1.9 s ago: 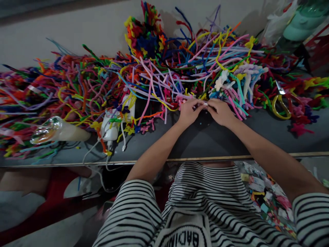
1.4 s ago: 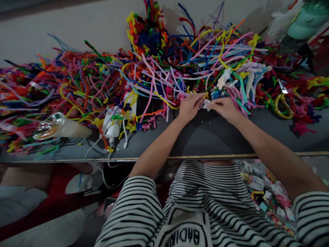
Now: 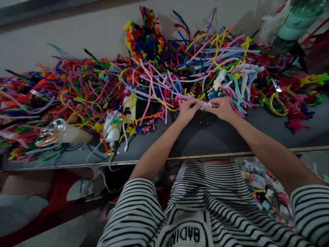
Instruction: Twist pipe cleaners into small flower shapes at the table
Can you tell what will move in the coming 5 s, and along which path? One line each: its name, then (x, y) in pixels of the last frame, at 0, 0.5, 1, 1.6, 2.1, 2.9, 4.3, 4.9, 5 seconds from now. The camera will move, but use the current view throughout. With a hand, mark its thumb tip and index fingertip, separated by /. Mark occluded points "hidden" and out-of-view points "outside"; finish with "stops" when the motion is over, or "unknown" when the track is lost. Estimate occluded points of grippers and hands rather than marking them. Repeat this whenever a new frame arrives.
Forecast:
pale lilac pipe cleaner flower: (204, 106) (206, 104) (205, 105) (202, 101) (212, 110) (208, 105) (204, 103) (207, 102) (205, 105)
left hand: (204, 101)/(201, 108) (200, 97)/(201, 100) (204, 101)/(203, 104) (200, 99)/(201, 100) (212, 111)/(214, 105) (209, 106)/(205, 102) (206, 103)/(203, 100) (202, 101)/(205, 96) (201, 103)/(205, 101)
right hand: (202, 107)/(207, 110) (204, 105)/(208, 108) (203, 106)/(207, 109) (210, 100)/(204, 99) (214, 98)/(211, 98) (210, 105)/(204, 106) (205, 108)/(202, 106) (206, 103)/(208, 108) (205, 106)/(208, 110)

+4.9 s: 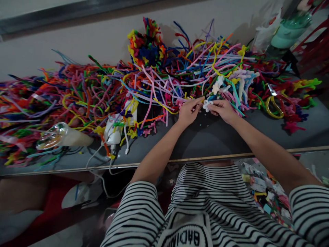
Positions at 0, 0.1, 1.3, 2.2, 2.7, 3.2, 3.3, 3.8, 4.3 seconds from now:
pale lilac pipe cleaner flower: (207, 105) (205, 109) (205, 112) (206, 109) (206, 108) (202, 104) (202, 104) (206, 113) (208, 120)
left hand: (202, 105)/(205, 100) (201, 106)/(205, 104) (204, 111)/(203, 114) (204, 107)/(203, 109) (204, 105)/(203, 109) (199, 100)/(199, 102) (200, 101)/(199, 102) (208, 109)/(207, 113) (207, 102)/(214, 125)
right hand: (206, 106)/(208, 111) (205, 109)/(208, 113) (207, 114)/(211, 115) (204, 111)/(208, 114) (205, 108)/(210, 112) (206, 103)/(207, 109) (206, 102)/(207, 109) (205, 104)/(208, 111) (203, 112)/(206, 115)

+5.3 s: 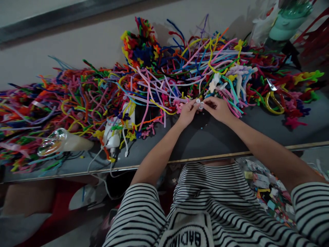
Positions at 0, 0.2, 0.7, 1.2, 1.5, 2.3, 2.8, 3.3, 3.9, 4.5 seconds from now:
pale lilac pipe cleaner flower: (199, 104) (199, 105) (199, 107) (199, 108) (201, 108) (205, 115) (201, 106) (200, 105) (201, 108) (201, 108)
left hand: (201, 102)/(202, 101) (201, 103)/(200, 104) (202, 104)/(201, 109) (203, 106)/(201, 110) (204, 106)/(202, 109) (208, 113)/(206, 116) (204, 106)/(201, 102) (202, 104)/(201, 104) (203, 105)/(203, 108) (204, 104)/(202, 108)

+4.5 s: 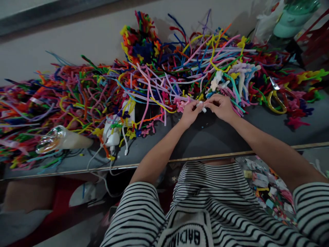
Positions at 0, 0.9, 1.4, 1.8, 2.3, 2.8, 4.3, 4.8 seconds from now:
right hand: (203, 103)/(204, 104) (205, 104)/(203, 104) (204, 104)/(204, 105) (204, 104)/(205, 106) (205, 101)/(204, 102) (202, 103)/(203, 99) (202, 102)/(203, 103) (209, 96)/(205, 95)

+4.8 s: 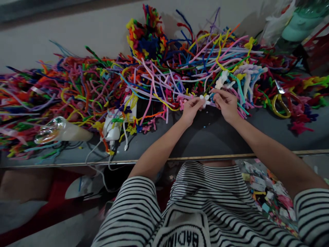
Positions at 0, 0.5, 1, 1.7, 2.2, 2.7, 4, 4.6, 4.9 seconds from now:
left hand: (206, 97)/(203, 104) (210, 101)/(205, 108) (210, 101)/(206, 107) (202, 95)/(204, 99) (205, 99)/(203, 99) (204, 100)/(204, 97) (207, 103)/(205, 100) stops
right hand: (213, 96)/(209, 94) (207, 102)/(207, 102) (208, 102)/(208, 102) (206, 102)/(207, 101) (206, 101)/(208, 102) (206, 103)/(205, 103) (205, 104)/(211, 105) (211, 103)/(208, 104) (211, 106)/(209, 107)

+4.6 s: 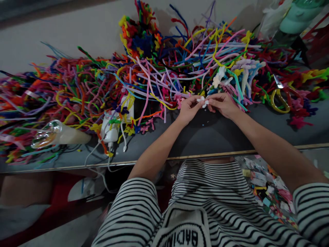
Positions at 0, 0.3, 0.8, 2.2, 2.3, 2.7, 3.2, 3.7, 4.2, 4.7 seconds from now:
left hand: (204, 102)/(203, 100) (206, 103)/(204, 101) (204, 100)/(203, 99) (203, 103)/(204, 102) (203, 103)/(204, 103) (205, 101)/(204, 102) (203, 98)/(202, 103) (205, 99)/(202, 104) (208, 102)/(203, 105) (201, 95)/(201, 101)
right hand: (208, 100)/(206, 102) (209, 103)/(207, 105) (203, 104)/(205, 102) (203, 107)/(206, 105) (202, 107)/(206, 105) (204, 101)/(207, 101) (204, 98)/(207, 100) (205, 99)/(206, 102) (202, 105)/(206, 105) (201, 102)/(201, 102)

